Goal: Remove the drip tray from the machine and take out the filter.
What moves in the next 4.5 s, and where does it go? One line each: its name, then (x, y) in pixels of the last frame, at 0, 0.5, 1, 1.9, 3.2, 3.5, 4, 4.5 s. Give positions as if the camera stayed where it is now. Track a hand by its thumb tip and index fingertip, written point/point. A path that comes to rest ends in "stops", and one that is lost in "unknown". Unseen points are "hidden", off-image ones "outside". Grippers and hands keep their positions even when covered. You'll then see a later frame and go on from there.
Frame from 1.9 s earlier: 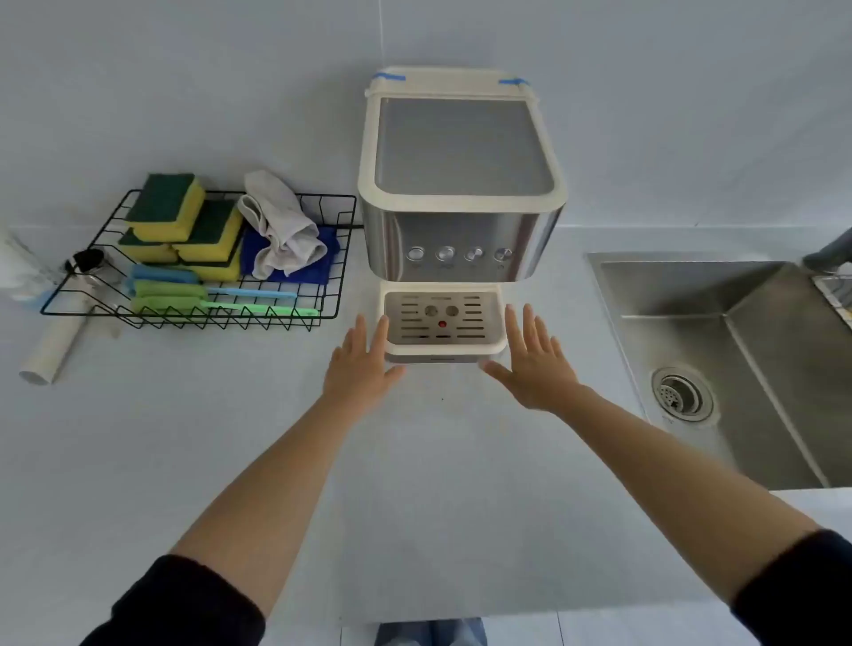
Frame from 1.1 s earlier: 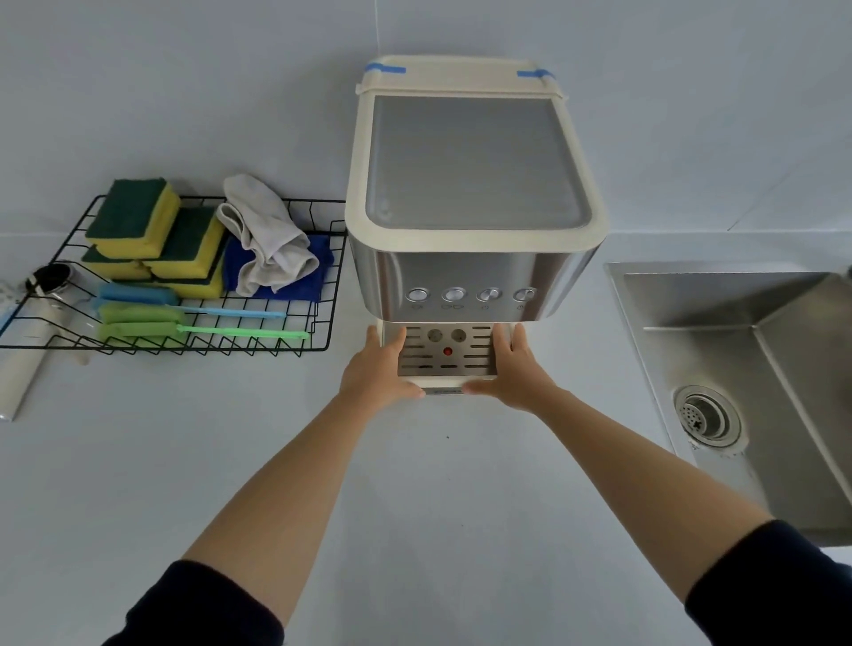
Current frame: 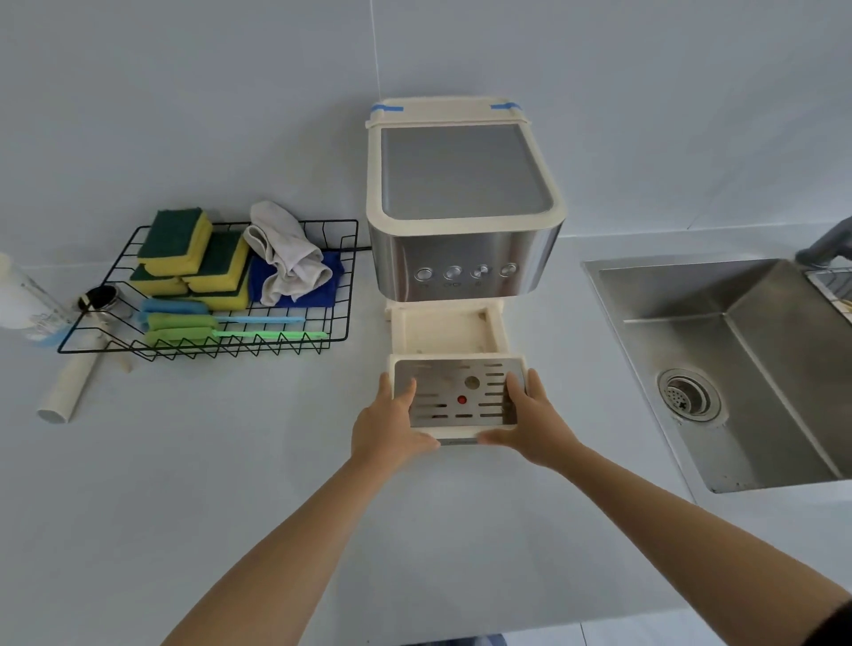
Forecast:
cream drip tray with red float: (459, 397) (479, 454) (498, 489) stops
slotted metal filter plate: (459, 393) (480, 450) (500, 489) (498, 486) (572, 381) (573, 385) (569, 388) (562, 388)
left hand: (439, 439)/(410, 370) (463, 506)/(424, 427) (486, 550)/(442, 466) (504, 524)/(482, 465) (577, 405)/(557, 368) (579, 409)/(562, 374) (572, 412)/(557, 382) (572, 394)/(551, 340)
right hand: (475, 433)/(494, 375) (499, 498)/(517, 429) (521, 541)/(536, 457) (515, 522)/(500, 468) (587, 410)/(580, 374) (588, 411)/(583, 379) (582, 411)/(577, 377) (572, 406)/(577, 345)

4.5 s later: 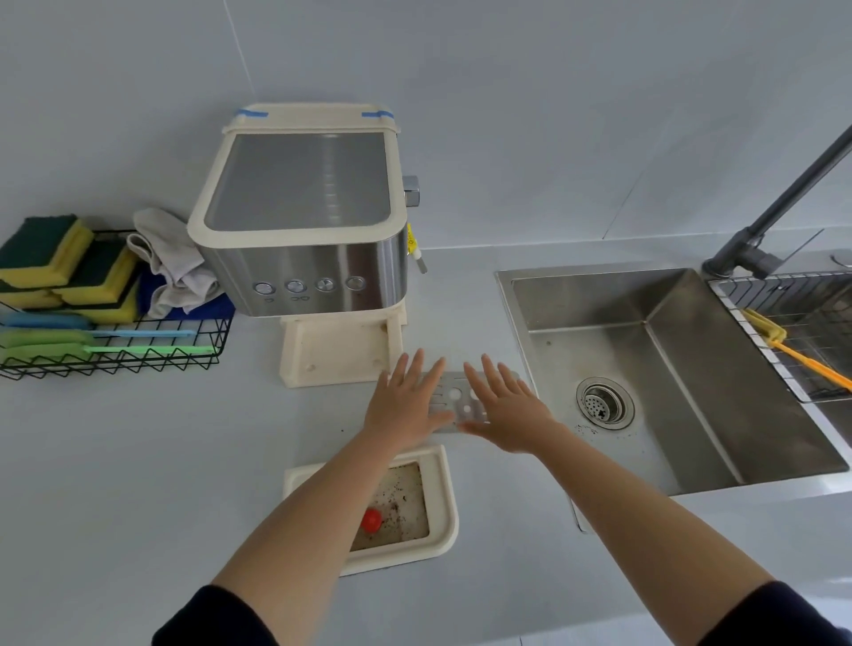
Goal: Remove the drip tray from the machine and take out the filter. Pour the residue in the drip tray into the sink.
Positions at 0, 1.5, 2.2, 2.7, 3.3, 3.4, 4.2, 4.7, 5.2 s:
cream drip tray with red float: (373, 512) (371, 506) (458, 440) (581, 378) (686, 340) (690, 342) (688, 343) (685, 340) (687, 334)
left hand: (456, 409)/(441, 353) (346, 575)/(312, 472) (427, 493)/(401, 385) (561, 423)/(525, 337) (695, 375)/(636, 304) (699, 376)/(638, 306) (695, 361)/(636, 316) (691, 335)/(638, 307) (687, 305)/(623, 312)
right hand: (455, 421)/(467, 358) (385, 569)/(431, 444) (469, 497)/(518, 401) (599, 429)/(634, 348) (717, 379)/(714, 316) (721, 379)/(716, 318) (727, 357)/(717, 327) (722, 342)/(710, 339) (719, 317)/(746, 346)

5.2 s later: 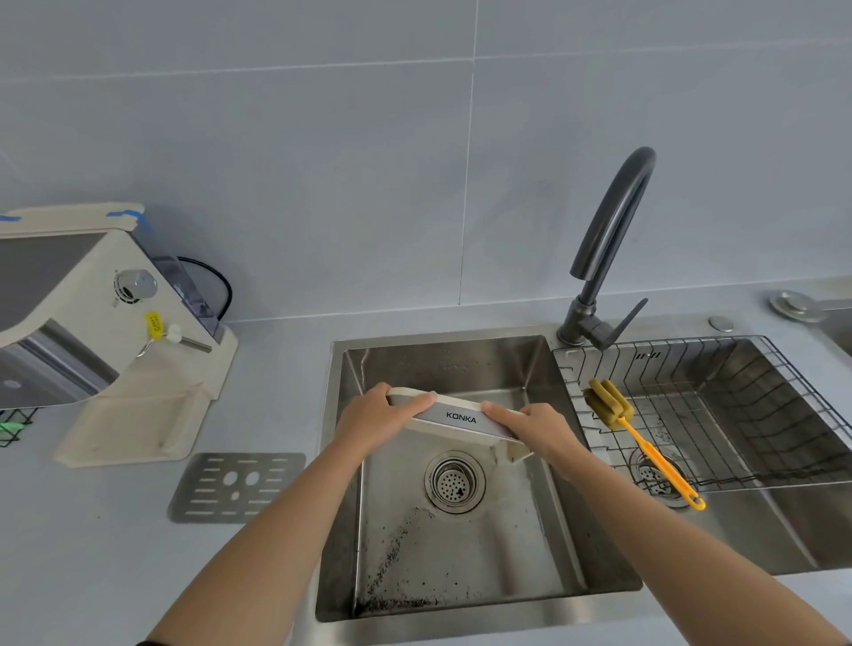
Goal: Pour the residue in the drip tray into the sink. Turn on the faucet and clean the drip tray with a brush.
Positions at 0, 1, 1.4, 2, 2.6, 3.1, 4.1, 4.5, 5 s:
cream drip tray with red float: (457, 420) (452, 385) (451, 397) (442, 421) (430, 406) (461, 383) (521, 369) (521, 366) (510, 364)
left hand: (433, 391)/(399, 393) (423, 351)/(385, 379) (420, 357)/(383, 389) (411, 391)/(391, 429) (399, 383)/(381, 396) (428, 398)/(390, 341) (464, 354)/(476, 365) (463, 354)/(476, 362) (451, 349)/(460, 360)
right hand: (482, 403)/(513, 435) (484, 355)/(518, 370) (484, 365)/(518, 378) (471, 391)/(508, 407) (463, 377)/(497, 384) (518, 379)/(513, 397) (580, 364)/(572, 351) (620, 310)/(617, 332) (621, 301)/(613, 315)

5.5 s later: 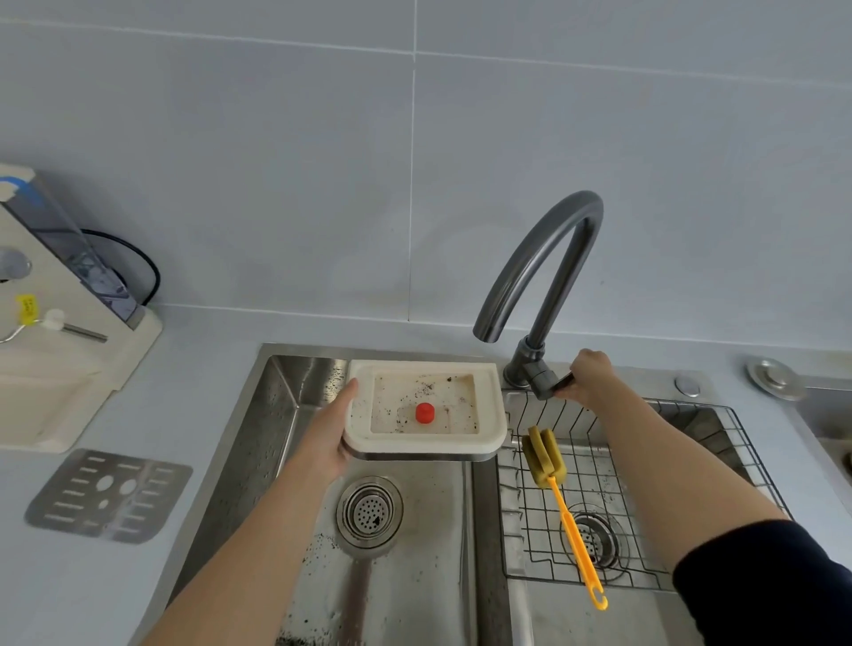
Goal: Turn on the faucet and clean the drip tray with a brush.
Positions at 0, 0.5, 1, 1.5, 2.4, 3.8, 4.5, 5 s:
cream drip tray with red float: (425, 409) (422, 415) (421, 418) (422, 423) (426, 447) (524, 432) (522, 417) (458, 405)
yellow sponge brush with orange handle: (562, 507) (562, 507) (562, 507) (562, 507) (573, 498) (543, 428) (544, 469) (534, 440)
left hand: (361, 384)/(376, 392) (358, 391)/(373, 399) (356, 394)/(371, 402) (357, 398)/(372, 405) (357, 417)/(373, 429) (462, 374)/(480, 389) (456, 372)/(469, 389) (393, 370)/(404, 376)
right hand: (566, 356)/(559, 345) (565, 365)/(563, 361) (547, 365)/(549, 382) (575, 363)/(561, 366) (582, 511)/(571, 514) (558, 440)/(540, 410) (569, 479)/(540, 461) (554, 445)/(524, 427)

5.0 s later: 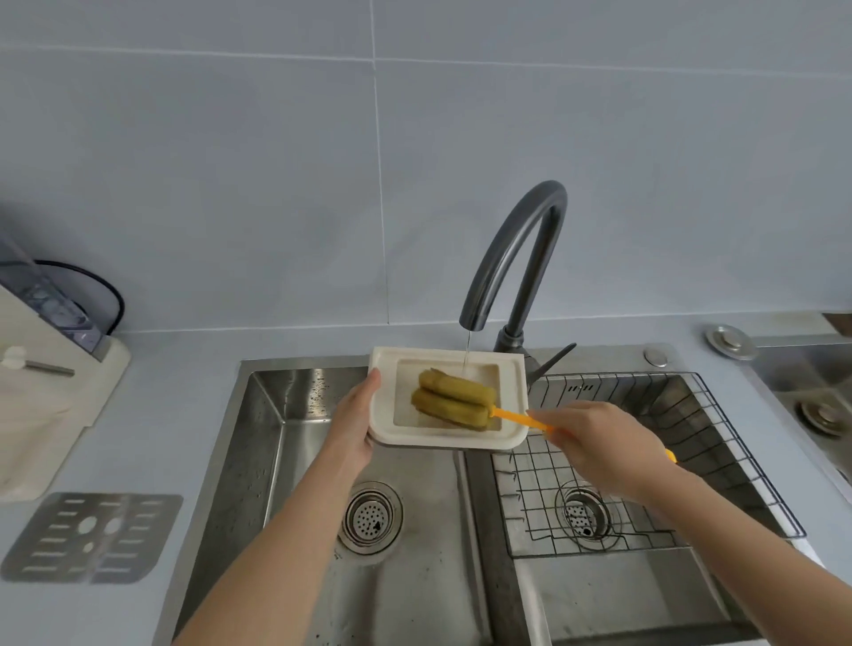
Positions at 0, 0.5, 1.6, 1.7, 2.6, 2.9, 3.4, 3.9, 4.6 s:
cream drip tray with red float: (449, 398) (446, 403) (406, 399) (400, 397) (454, 413) (428, 396) (407, 403) (411, 403) (439, 401)
yellow sponge brush with orange handle: (526, 421) (496, 404) (501, 419) (516, 413) (511, 387) (520, 385) (516, 418) (520, 445) (537, 417)
left hand: (381, 371)/(392, 376) (384, 379)/(392, 380) (340, 374)/(349, 374) (336, 375)/(344, 374) (391, 378)/(400, 383) (366, 375)/(371, 378) (351, 382)/(352, 371) (368, 377)/(363, 361) (390, 373)/(389, 363)
right hand: (545, 423)/(515, 411) (512, 405)/(491, 404) (538, 407)/(486, 393) (551, 401)/(501, 392) (543, 381)/(503, 367) (556, 382)/(512, 369) (542, 417)/(528, 422) (545, 443)/(535, 453) (556, 412)/(545, 428)

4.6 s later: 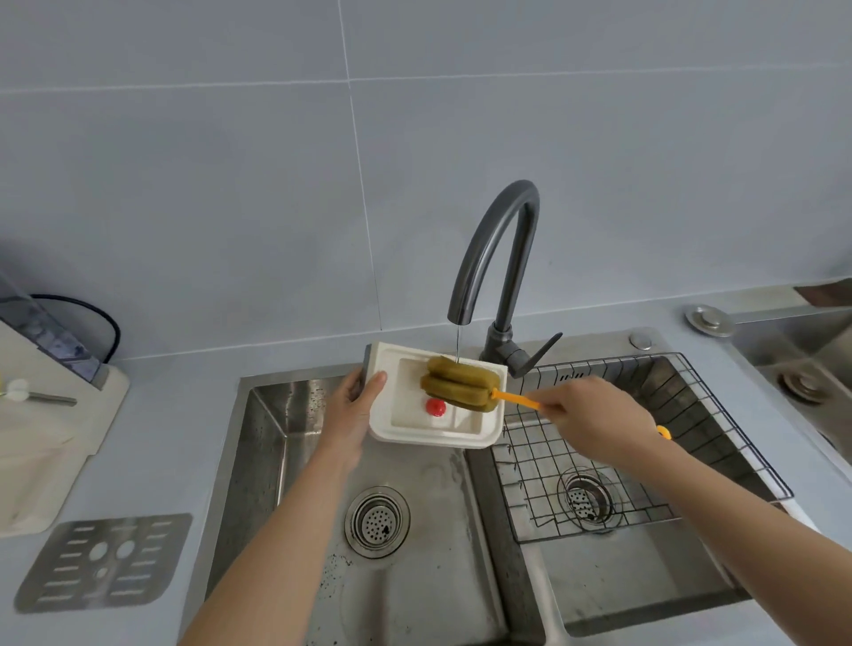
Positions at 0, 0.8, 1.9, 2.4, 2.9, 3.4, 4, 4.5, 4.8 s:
cream drip tray with red float: (435, 397) (492, 364) (377, 382) (383, 385) (371, 389) (395, 399) (406, 387) (400, 392) (401, 392)
yellow sponge brush with orange handle: (528, 402) (534, 392) (506, 380) (486, 406) (525, 400) (546, 389) (578, 463) (534, 463) (535, 466)
left hand: (386, 374)/(385, 365) (438, 342)/(440, 335) (312, 368)/(318, 365) (333, 364)/(330, 361) (306, 369)/(312, 372) (326, 383)/(338, 387) (333, 368)/(346, 375) (328, 375)/(341, 382) (329, 376)/(341, 381)
right hand: (546, 396)/(538, 413) (558, 399)/(533, 394) (534, 382)/(501, 372) (510, 405)/(484, 390) (553, 398)/(523, 389) (562, 394)/(542, 397) (578, 478)/(571, 472) (535, 473)/(534, 467) (529, 479)/(535, 471)

